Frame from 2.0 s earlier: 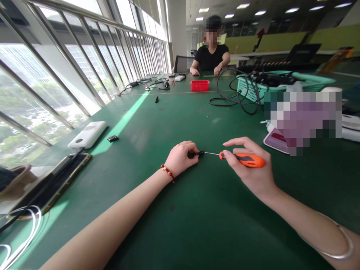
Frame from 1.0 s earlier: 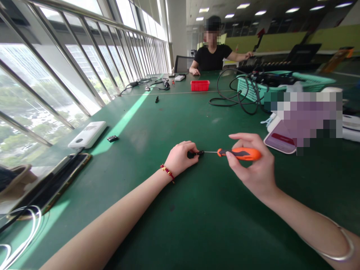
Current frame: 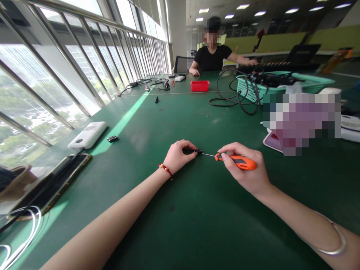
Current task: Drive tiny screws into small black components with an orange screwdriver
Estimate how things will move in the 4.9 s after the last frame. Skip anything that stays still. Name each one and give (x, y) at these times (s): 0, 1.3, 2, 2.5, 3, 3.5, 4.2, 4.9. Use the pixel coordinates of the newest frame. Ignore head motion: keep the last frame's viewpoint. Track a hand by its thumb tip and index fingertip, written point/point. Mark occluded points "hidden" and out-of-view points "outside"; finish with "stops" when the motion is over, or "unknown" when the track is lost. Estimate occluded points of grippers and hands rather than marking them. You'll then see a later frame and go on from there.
orange and gray screwdriver: (234, 160) (233, 158) (219, 155) (218, 156) (223, 152) (224, 153) (223, 156) (222, 157)
small black component: (198, 151) (198, 151) (204, 155) (205, 157) (199, 151) (196, 151) (141, 150) (141, 149)
left hand: (196, 154)/(197, 152) (194, 154)/(193, 153) (203, 158)/(203, 156) (203, 160)/(204, 158) (200, 155)/(199, 154) (195, 156)/(195, 155) (139, 151)/(136, 150) (142, 150)/(138, 149)
right hand: (222, 156)/(221, 157) (222, 156)/(221, 158) (212, 158)/(209, 153) (211, 159)/(208, 156) (215, 155)/(212, 152) (217, 154)/(214, 153) (216, 156)/(213, 156) (215, 157)/(212, 158)

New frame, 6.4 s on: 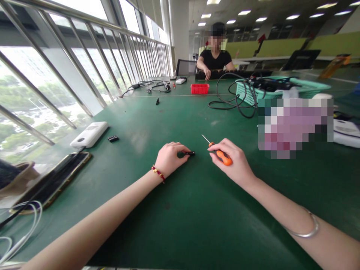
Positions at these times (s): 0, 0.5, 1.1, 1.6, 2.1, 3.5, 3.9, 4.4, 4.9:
orange and gray screwdriver: (219, 153) (212, 154) (211, 154) (241, 151) (227, 159) (227, 165) (226, 167) (225, 167) (221, 169)
small black component: (191, 153) (200, 156) stops
left hand: (187, 157)/(191, 155) (197, 158)/(199, 156) (198, 159)/(200, 158) (194, 158)/(198, 156) stops
right hand: (213, 156)/(209, 153) (206, 159)/(203, 154) (206, 158)/(203, 156) (226, 150)/(233, 151) (218, 157)/(223, 160) (215, 162)/(216, 154) (213, 164)/(217, 149) (211, 167)/(216, 147) (209, 169)/(220, 139)

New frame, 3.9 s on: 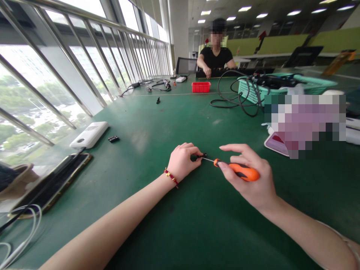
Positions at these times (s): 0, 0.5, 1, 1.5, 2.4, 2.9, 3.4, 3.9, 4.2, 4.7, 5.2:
orange and gray screwdriver: (234, 169) (233, 169) (229, 171) (230, 172) (232, 167) (233, 169) (232, 170) (232, 172) (227, 158) (231, 170) (233, 171)
right hand: (220, 165)/(224, 150) (217, 168)/(222, 147) (215, 170)/(228, 139) (217, 170)/(226, 142) (221, 165)/(223, 150) (222, 167)/(222, 154) (220, 167)/(220, 155) (220, 168)/(219, 160) (221, 169)/(230, 141) (220, 168)/(218, 156) (219, 167)/(219, 158)

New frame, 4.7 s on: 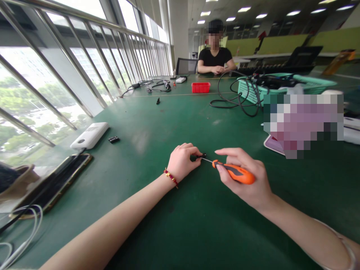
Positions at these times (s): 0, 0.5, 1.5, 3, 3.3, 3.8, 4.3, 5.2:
orange and gray screwdriver: (230, 170) (232, 170) (230, 173) (230, 171) (233, 169) (226, 159) (224, 151) (240, 167)
right hand: (219, 168)/(217, 156) (218, 167)/(219, 158) (218, 172)/(228, 142) (220, 167)/(219, 155) (219, 166)/(227, 144) (219, 169)/(233, 135) (220, 167)/(232, 135) (229, 162)/(230, 170)

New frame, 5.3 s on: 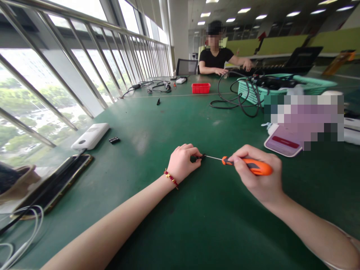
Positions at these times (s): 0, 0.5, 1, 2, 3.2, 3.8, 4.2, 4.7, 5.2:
orange and gray screwdriver: (244, 164) (242, 161) (242, 157) (236, 148) (237, 152) (239, 158) (235, 151) (232, 148) (235, 150)
right hand: (234, 159)/(234, 167) (234, 156)/(233, 164) (228, 150)/(230, 145) (227, 153)/(234, 138) (228, 154)/(235, 136) (225, 156)/(233, 136) (225, 158)/(237, 134) stops

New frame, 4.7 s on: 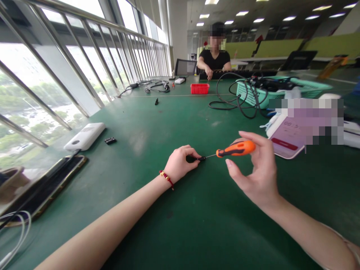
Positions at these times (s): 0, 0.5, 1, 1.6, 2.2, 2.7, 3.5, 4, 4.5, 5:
orange and gray screwdriver: (233, 150) (236, 153) (241, 166) (243, 171) (211, 154) (211, 156) (211, 156) (214, 159) (219, 158) (227, 148)
right hand: (227, 160)/(239, 136) (227, 161)/(238, 138) (226, 161)/(230, 147) (229, 163)/(227, 163) (204, 161)/(204, 155) (206, 161)/(204, 158) (206, 162)/(204, 157) (209, 163)/(206, 161) (212, 163)/(210, 159) (221, 150)/(219, 148)

